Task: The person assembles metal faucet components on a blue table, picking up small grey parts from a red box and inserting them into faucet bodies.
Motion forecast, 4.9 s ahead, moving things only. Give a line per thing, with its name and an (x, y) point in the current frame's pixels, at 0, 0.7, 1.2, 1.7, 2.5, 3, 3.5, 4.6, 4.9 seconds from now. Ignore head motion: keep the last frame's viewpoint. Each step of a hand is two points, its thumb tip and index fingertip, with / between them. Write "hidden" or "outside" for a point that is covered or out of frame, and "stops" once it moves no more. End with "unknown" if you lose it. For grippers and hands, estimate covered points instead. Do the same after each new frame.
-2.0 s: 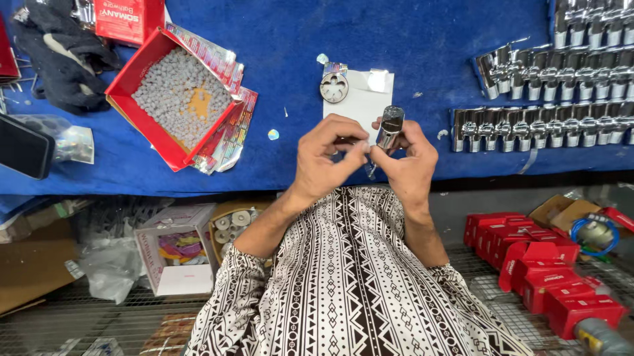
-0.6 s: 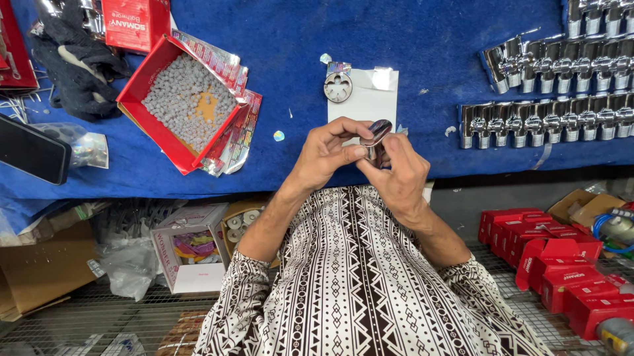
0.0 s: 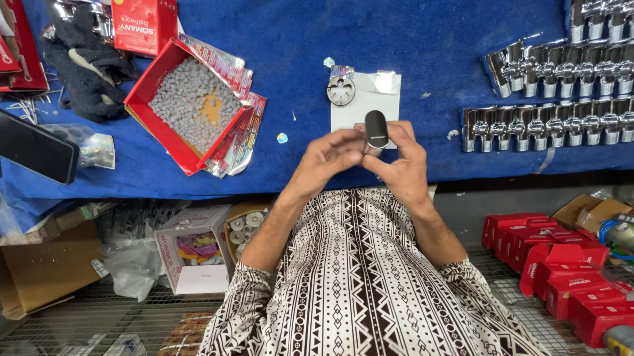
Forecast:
chrome faucet valve with lever handle: (375, 133) (291, 70) (312, 56) (314, 56) (310, 98) (378, 131) (384, 130) (376, 132) (362, 121)
small holographic sticker strip: hidden hidden hidden hidden (384, 45) (409, 66) (410, 50) (404, 62) (404, 81)
left hand: (358, 155)/(364, 132) (297, 91)/(309, 82) (312, 74)/(323, 72) (313, 74)/(324, 70) (296, 117)/(326, 115) (358, 146)/(390, 148) (369, 151)/(380, 145) (366, 159)/(372, 142) (361, 148)/(358, 131)
right hand: (364, 159)/(368, 129) (353, 92)/(351, 75) (349, 80)/(351, 64) (348, 74)/(352, 70) (392, 80)/(397, 51) (398, 103)/(429, 76) (393, 105)/(427, 66) (390, 106)/(421, 75) (407, 117)/(416, 90)

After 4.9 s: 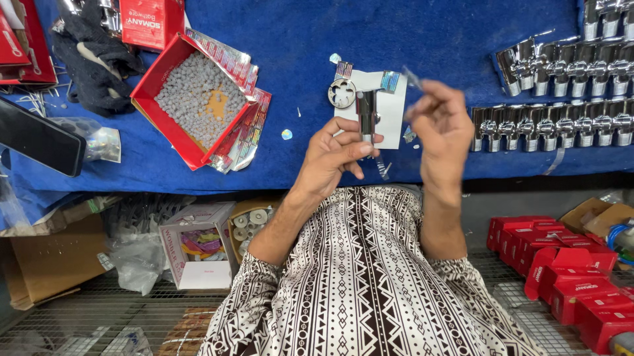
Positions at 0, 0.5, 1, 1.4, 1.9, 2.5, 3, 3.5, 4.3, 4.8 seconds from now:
chrome faucet valve with lever handle: (368, 118) (368, 111) (370, 108) (374, 104) (370, 112) (371, 112) (372, 117) (388, 127) (453, 94) outside
small holographic sticker strip: (411, 77) (370, 125) (371, 131) (373, 119) (368, 122) (366, 125) (361, 134) hidden hidden hidden
left hand: (365, 145)/(363, 128) (365, 141)/(361, 122) (365, 135)/(362, 119) (368, 136)/(364, 118) (366, 141)/(361, 122) (362, 142)/(363, 128) (362, 148)/(360, 130) (372, 150)/(379, 140) (406, 159)/(409, 149) (426, 167)/(444, 152)
right hand: (413, 114)/(423, 87) (396, 142)/(383, 126) (395, 148)/(383, 133) (397, 137)/(386, 124) (393, 134)/(384, 122) (388, 146)/(383, 125) (376, 143)/(363, 131) (410, 140)/(423, 117) (455, 106)/(467, 91) outside

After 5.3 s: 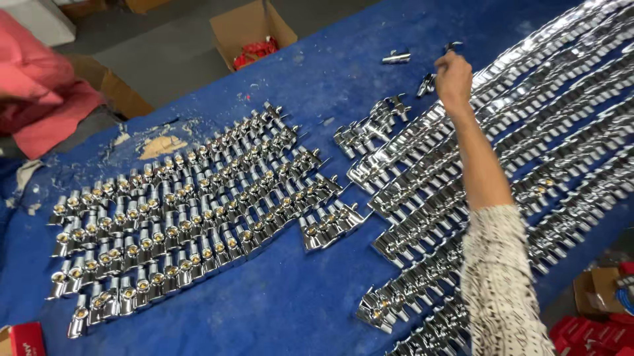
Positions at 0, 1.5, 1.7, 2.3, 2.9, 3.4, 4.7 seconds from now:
chrome faucet valve with lever handle: hidden hidden hidden (306, 212) (308, 210) (308, 271) outside
left hand: outside/(390, 351) (310, 221)/(305, 212) (309, 218)/(305, 207) (319, 216)/(316, 205) (318, 215)/(316, 205) (308, 273)/(301, 263) outside
right hand: (444, 60)/(439, 59) outside outside outside outside outside/(354, 355) outside

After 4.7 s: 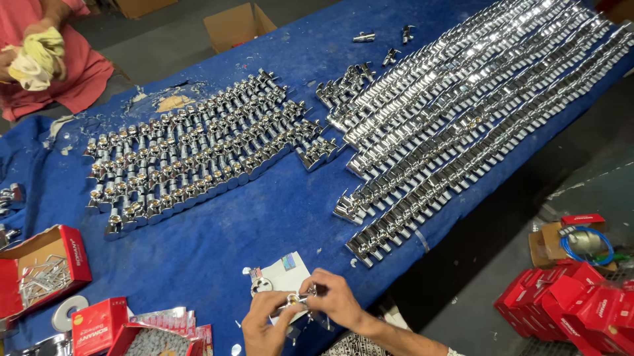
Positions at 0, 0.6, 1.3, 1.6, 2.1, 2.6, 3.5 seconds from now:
chrome faucet valve with lever handle: (300, 299) (315, 256) (318, 242) (319, 238) (305, 270) (301, 278) (322, 273)
small grey plastic plug: hidden hidden hidden hidden hidden (287, 294) (259, 270)
left hand: (298, 308)/(293, 295) (236, 304)/(231, 296) (212, 319)/(210, 311) (195, 340)/(195, 335) (271, 300)/(271, 288) (288, 299)/(286, 290) (254, 278)/(256, 264)
right hand: (303, 304)/(304, 296) (313, 270)/(311, 252) (316, 253)/(317, 233) (316, 248)/(317, 226) (302, 288)/(305, 266) (299, 294)/(300, 274) (320, 287)/(321, 267)

